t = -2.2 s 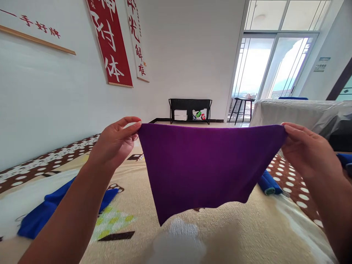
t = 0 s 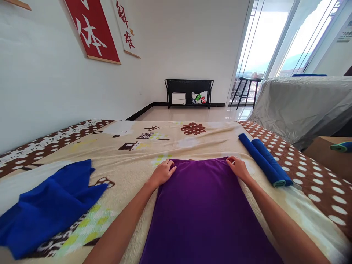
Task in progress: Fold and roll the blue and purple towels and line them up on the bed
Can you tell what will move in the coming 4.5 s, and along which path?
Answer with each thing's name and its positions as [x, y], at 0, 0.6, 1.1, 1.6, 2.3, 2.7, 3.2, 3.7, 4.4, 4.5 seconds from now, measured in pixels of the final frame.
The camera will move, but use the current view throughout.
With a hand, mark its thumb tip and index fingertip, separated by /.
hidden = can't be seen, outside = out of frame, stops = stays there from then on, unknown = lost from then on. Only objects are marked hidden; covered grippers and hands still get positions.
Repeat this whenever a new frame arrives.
purple towel: [205, 213] [202, 200] [202, 198] [202, 198] [202, 201] stops
left hand: [177, 168]/[175, 168] [173, 165]/[170, 165] [171, 160]/[167, 163] [172, 161]/[169, 165] [169, 161]/[167, 163] [168, 161]/[167, 162] [193, 175]/[194, 165] [178, 166]/[175, 160] [188, 172]/[189, 162] [190, 173]/[191, 163]
right hand: [226, 162]/[227, 162] [226, 157]/[229, 158] [228, 155]/[227, 158] [228, 155]/[230, 157] [227, 155]/[228, 156] [228, 154]/[230, 157] [202, 175]/[199, 164] [219, 164]/[221, 157] [207, 171]/[204, 160] [207, 172]/[203, 162]

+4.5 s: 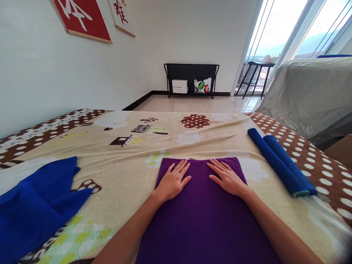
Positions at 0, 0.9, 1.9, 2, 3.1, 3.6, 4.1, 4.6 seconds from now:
purple towel: [202, 213] [203, 220] [206, 239] [209, 240] [205, 227] [204, 217] stops
left hand: [190, 178]/[192, 165] [199, 201]/[202, 182] outside/[177, 252] outside/[198, 242] unknown
right hand: [211, 177]/[207, 164] [203, 198]/[200, 178] outside/[271, 258] outside/[227, 243] [253, 252]/[252, 220] [226, 168]/[226, 158] stops

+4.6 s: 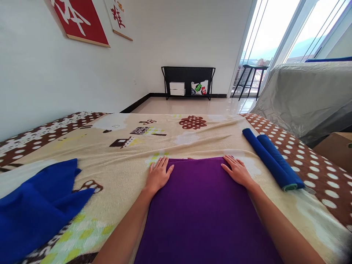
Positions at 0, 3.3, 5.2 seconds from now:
purple towel: [200, 211] [201, 219] hidden
left hand: [172, 166]/[169, 158] outside unknown

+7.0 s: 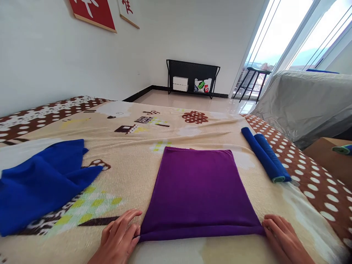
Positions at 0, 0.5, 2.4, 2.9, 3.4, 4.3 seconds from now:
left hand: [134, 235]/[138, 234] [178, 235]/[191, 228] unknown
right hand: [266, 233]/[262, 225] [239, 236]/[227, 227] [229, 236]/[226, 233] [229, 229]/[227, 228] [228, 227]/[226, 228] [224, 233]/[212, 221]

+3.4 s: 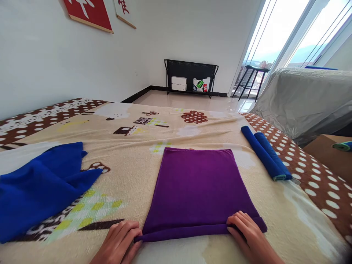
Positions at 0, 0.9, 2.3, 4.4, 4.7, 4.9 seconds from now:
left hand: [139, 244]/[143, 234] [180, 234]/[188, 220] [168, 223]/[170, 202] [149, 234]/[160, 226] [203, 235]/[210, 221] [180, 230]/[183, 209]
right hand: [230, 227]/[228, 229] [226, 234]/[214, 222] [243, 224]/[243, 201] [257, 226]/[250, 221] [222, 232]/[209, 221] [234, 225]/[229, 206]

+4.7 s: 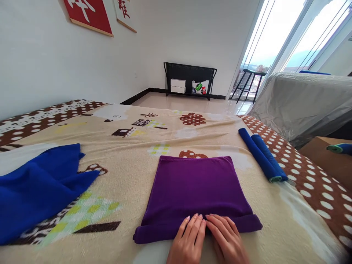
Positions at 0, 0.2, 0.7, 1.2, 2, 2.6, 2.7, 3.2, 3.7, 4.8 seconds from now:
purple towel: [197, 199] [197, 196] [198, 198] [197, 197] [197, 196] [197, 204] [197, 211] [195, 206] stops
left hand: [199, 237]/[207, 223] [177, 232]/[180, 211] [195, 232]/[197, 211] [191, 231]/[197, 211] [149, 242]/[162, 228] [141, 238]/[154, 230] [135, 243]/[150, 236] [182, 237]/[186, 215] [195, 237]/[201, 217] [161, 174]/[159, 176]
right hand: [218, 234]/[205, 223] [230, 228]/[225, 208] [210, 231]/[206, 209] [215, 228]/[208, 209] [255, 235]/[245, 222] [255, 235]/[248, 231] [255, 239]/[250, 241] [217, 236]/[215, 213] [205, 238]/[202, 216] [228, 170]/[228, 168]

